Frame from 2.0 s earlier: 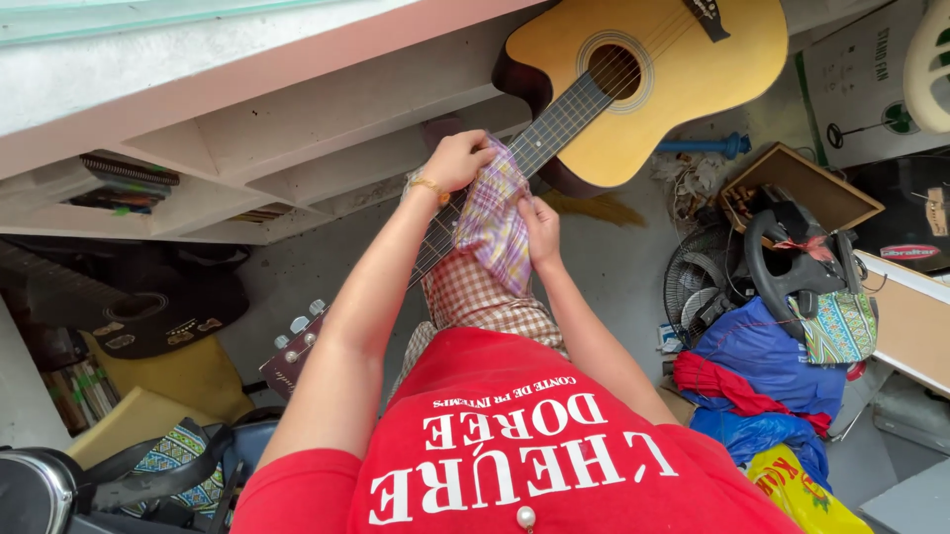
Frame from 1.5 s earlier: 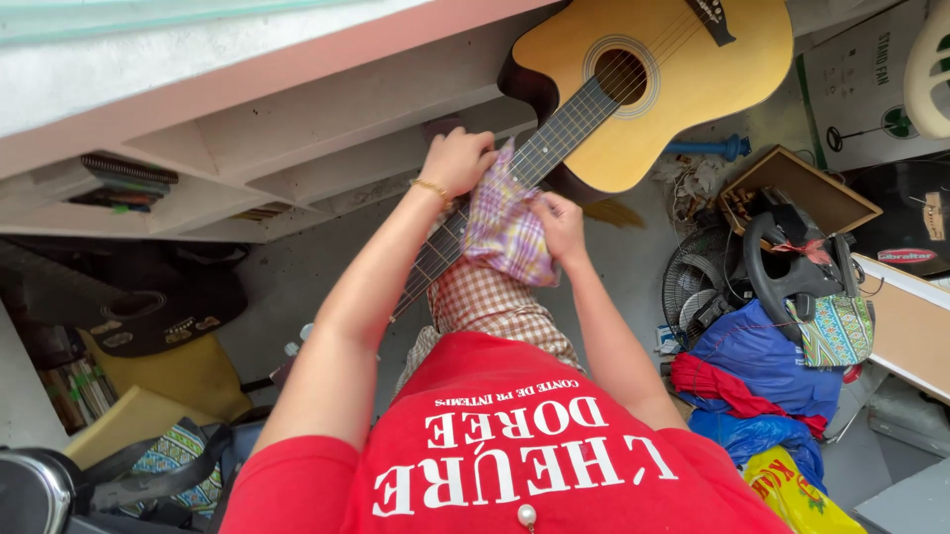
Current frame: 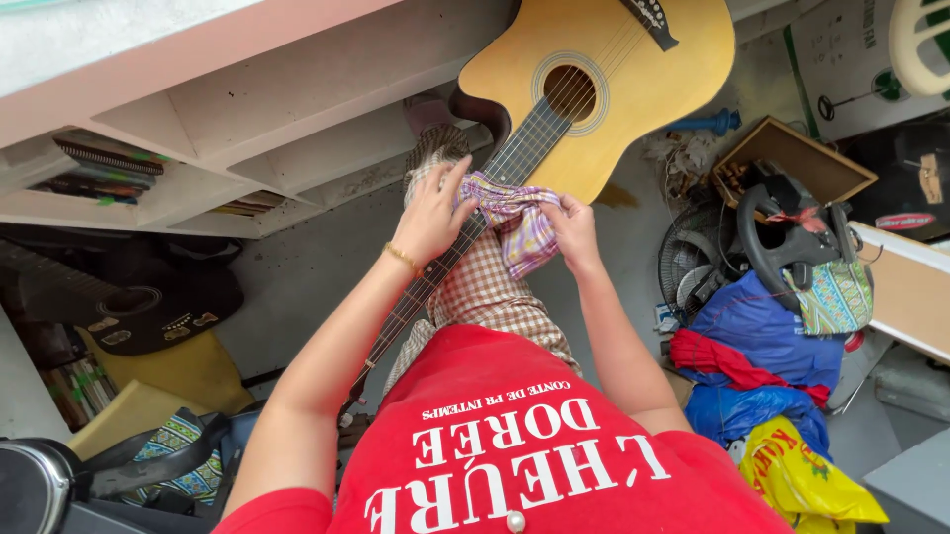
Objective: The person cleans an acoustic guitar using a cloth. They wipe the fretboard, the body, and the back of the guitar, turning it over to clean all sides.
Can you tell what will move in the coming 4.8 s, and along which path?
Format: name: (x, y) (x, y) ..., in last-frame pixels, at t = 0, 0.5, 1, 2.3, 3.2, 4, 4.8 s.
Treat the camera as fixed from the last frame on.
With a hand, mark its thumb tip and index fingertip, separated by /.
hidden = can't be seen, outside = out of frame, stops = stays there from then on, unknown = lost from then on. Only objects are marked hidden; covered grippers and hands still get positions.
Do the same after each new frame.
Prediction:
yellow acoustic guitar with maroon back: (552, 119) (572, 88) (584, 68) (530, 130) (428, 182) (468, 174) (510, 165)
purple plaid cloth: (520, 220) (546, 189) (561, 150) (653, 210) (588, 140) (657, 179) (606, 197)
left hand: (477, 207)/(465, 165) (509, 142)/(497, 141) (534, 71)/(530, 65) (485, 247)/(479, 210) (353, 296)/(353, 241) (357, 254)/(368, 194) (403, 187)/(419, 153)
right hand: (543, 204)/(537, 200) (566, 177)/(579, 173) (597, 145)/(615, 141) (707, 196)/(697, 172) (537, 132)/(562, 108) (675, 157)/(670, 168) (569, 194)/(582, 173)

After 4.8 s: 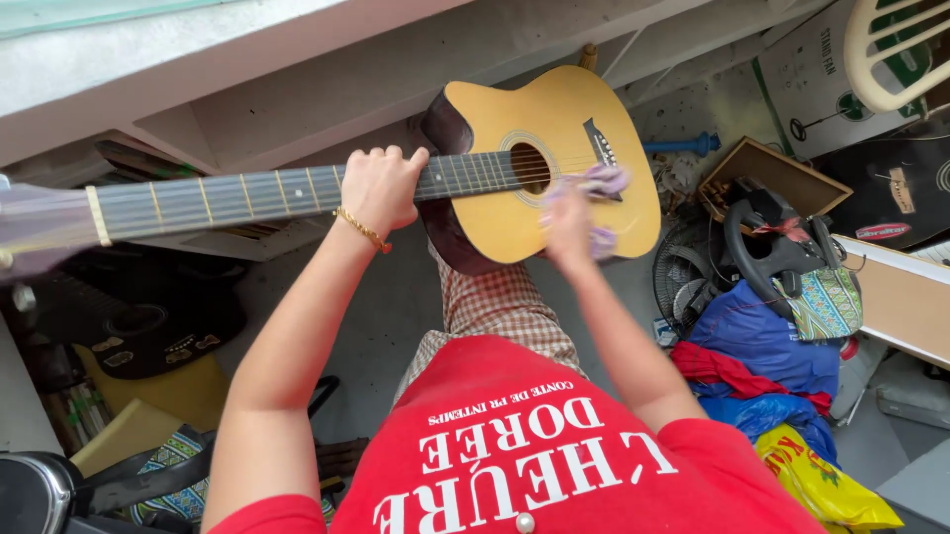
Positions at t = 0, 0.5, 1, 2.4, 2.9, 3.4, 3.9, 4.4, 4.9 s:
yellow acoustic guitar with maroon back: (502, 171) (485, 172) (487, 224) (492, 228) (471, 232) (471, 239) (507, 229) (510, 220) (510, 215)
purple plaid cloth: (594, 200) (576, 191) (520, 172) (522, 161) (637, 193) (677, 232) (564, 250) (615, 197) (590, 195)
left hand: (401, 194)/(416, 162) (390, 232)/(398, 185) (399, 270)/(414, 224) (373, 261)/(399, 214) (346, 247)/(377, 209) (345, 259)/(347, 230) (389, 248)/(391, 224) (403, 277)/(400, 234) (425, 296)/(421, 235)
right hand: (558, 199)/(569, 179) (545, 214)/(544, 191) (463, 191)/(448, 163) (467, 179)/(463, 142) (618, 209)/(620, 185) (694, 240)/(690, 246) (538, 249)/(535, 234) (610, 251)/(610, 223) (585, 221)/(582, 199)

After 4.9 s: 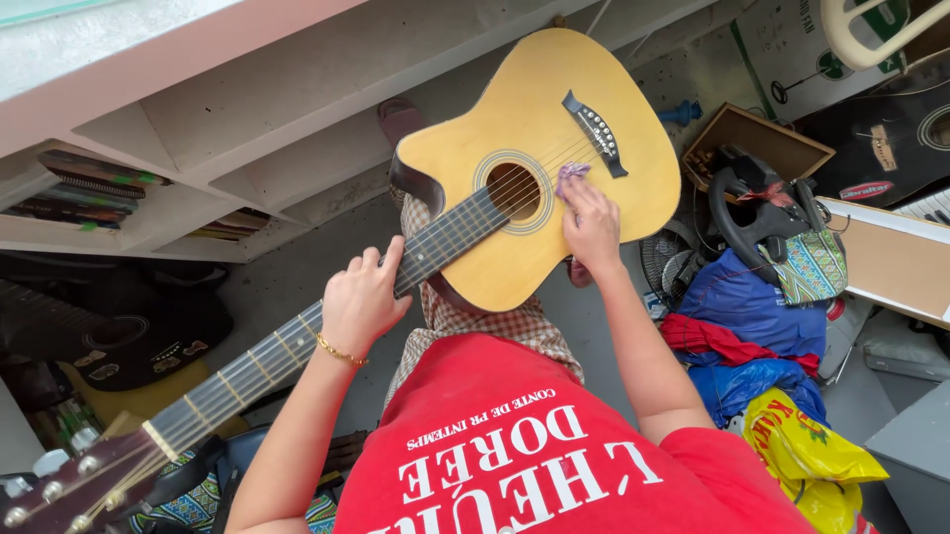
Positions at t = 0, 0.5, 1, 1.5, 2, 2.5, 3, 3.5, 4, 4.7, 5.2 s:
yellow acoustic guitar with maroon back: (488, 209) (480, 220) (484, 225) (475, 225) (473, 221) (442, 228) (444, 208) (440, 181) (437, 172) (436, 163) (443, 154)
purple plaid cloth: (573, 181) (538, 155) (527, 166) (524, 156) (491, 130) (445, 136) (465, 87) (493, 66) (493, 60) (497, 49) (486, 108)
left hand: (405, 299)/(396, 236) (443, 324)/(411, 275) (501, 149)/(509, 140) (503, 157)/(501, 137) (425, 104)/(409, 96) (380, 129)/(362, 121) (392, 89)/(381, 76) (441, 42)/(440, 31) (460, 34)/(453, 36) (445, 21)/(446, 4) (424, 92)/(415, 85)
right hand: (569, 208)/(565, 185) (550, 187)/(534, 166) (537, 189)/(528, 173) (522, 172)/(559, 118) (528, 175)/(571, 136) (494, 172)/(506, 153) (507, 97)/(526, 92) (517, 107)/(529, 84) (499, 72)/(512, 54) (517, 59)/(533, 57) (517, 121)/(519, 110)

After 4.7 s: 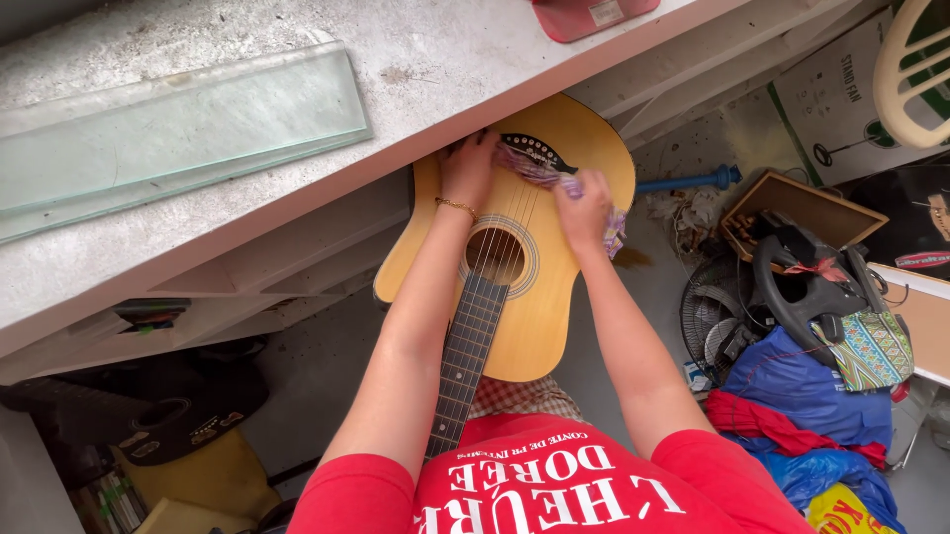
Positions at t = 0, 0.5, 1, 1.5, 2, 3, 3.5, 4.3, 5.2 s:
yellow acoustic guitar with maroon back: (485, 285) (494, 283) (492, 286) (506, 268) (514, 315) (493, 376) (473, 358) (495, 341) (589, 299)
purple plaid cloth: (540, 174) (532, 232) (535, 186) (673, 201) (491, 237) (455, 255) (449, 227) (634, 297) (604, 324)
left hand: (492, 151)/(492, 136) (474, 220)/(465, 212) (475, 170)/(474, 153) (433, 280)/(381, 243) (495, 405)/(506, 416) (469, 507)/(467, 500) (457, 487)/(454, 482) (451, 503)/(437, 493) (513, 472)/(502, 459)
right hand: (559, 184)/(575, 181) (561, 241)/(563, 231) (550, 195)/(564, 179) (678, 221)/(687, 218) (525, 267)/(523, 249) (445, 314)/(431, 283) (426, 242)/(421, 219) (639, 233)/(636, 239) (635, 269)/(603, 260)

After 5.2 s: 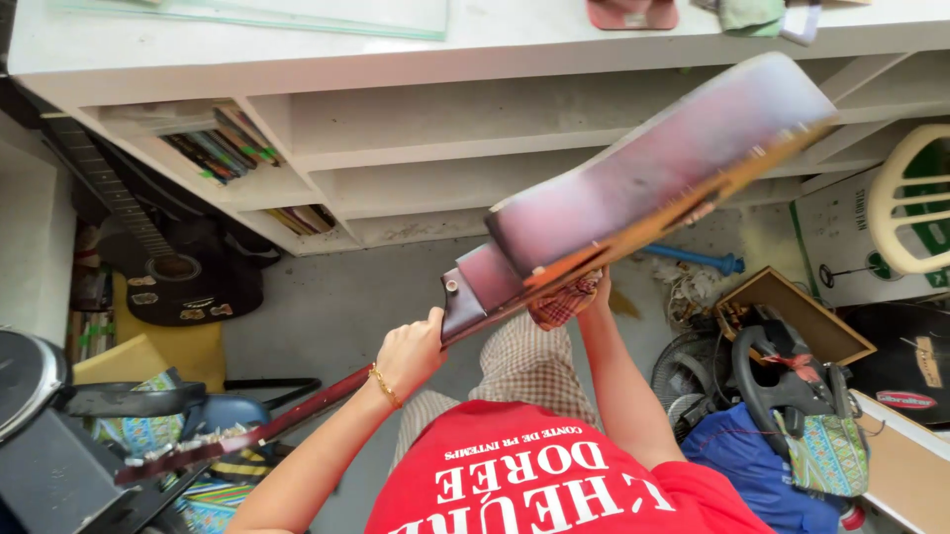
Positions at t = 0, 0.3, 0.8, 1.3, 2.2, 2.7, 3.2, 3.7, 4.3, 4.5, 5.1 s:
yellow acoustic guitar with maroon back: (557, 245) (610, 223) (660, 240) (669, 219) (633, 193) (635, 207) (638, 222) (643, 226) (645, 210) (638, 234) (635, 227)
purple plaid cloth: (564, 300) (599, 281) hidden hidden hidden (790, 250) (718, 153) (723, 191) (751, 166) (720, 144) (688, 136)
left hand: (439, 346)/(434, 327) (504, 330)/(495, 314) (537, 307)/(540, 295) (536, 280)/(546, 259) (539, 279)/(541, 259) (541, 298)/(538, 278) (540, 300)/(540, 279) (549, 304)/(540, 281) (552, 301)/(541, 267) (522, 286)/(529, 268) (533, 277)/(538, 268)
right hand: (606, 259)/(582, 243) (640, 227)/(621, 224) (662, 236)/(639, 232) (707, 255)/(680, 245) (684, 220)/(661, 213) (820, 231)/(801, 219) (681, 157)/(700, 132) (694, 194)/(696, 187) (781, 120)/(778, 114) (706, 149)/(704, 118) (680, 143)/(680, 119)

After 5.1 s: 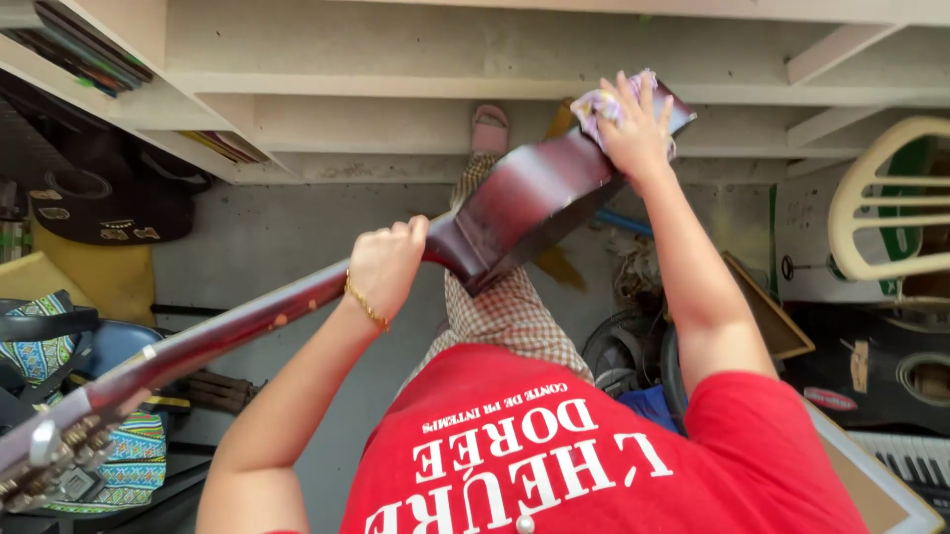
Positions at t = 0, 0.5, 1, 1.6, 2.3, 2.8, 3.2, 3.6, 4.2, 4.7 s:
yellow acoustic guitar with maroon back: (512, 208) (525, 212) (491, 244) (502, 209) (510, 210) (528, 191) (527, 190) (520, 218) (528, 210) (535, 226)
purple plaid cloth: (609, 107) (675, 119) (595, 184) (535, 206) (595, 118) (573, 70) (543, 102) (508, 154) (687, 86) (728, 129)
left hand: (405, 250)/(409, 241) (402, 232)/(408, 223) (455, 198)/(455, 197) (444, 198)/(445, 196) (459, 197)/(459, 197) (460, 199)/(460, 198) (458, 210)/(461, 206) (462, 200)/(461, 204) (389, 235)/(400, 222) (389, 231)/(399, 223)
right hand: (598, 113)/(603, 85) (660, 108)/(665, 100) (486, 211)/(486, 172) (554, 253)/(535, 232) (506, 167)/(505, 141) (617, 46)/(595, 80) (558, 83)/(547, 68) (504, 178)/(506, 165) (671, 100)/(687, 94) (734, 125)/(729, 127)

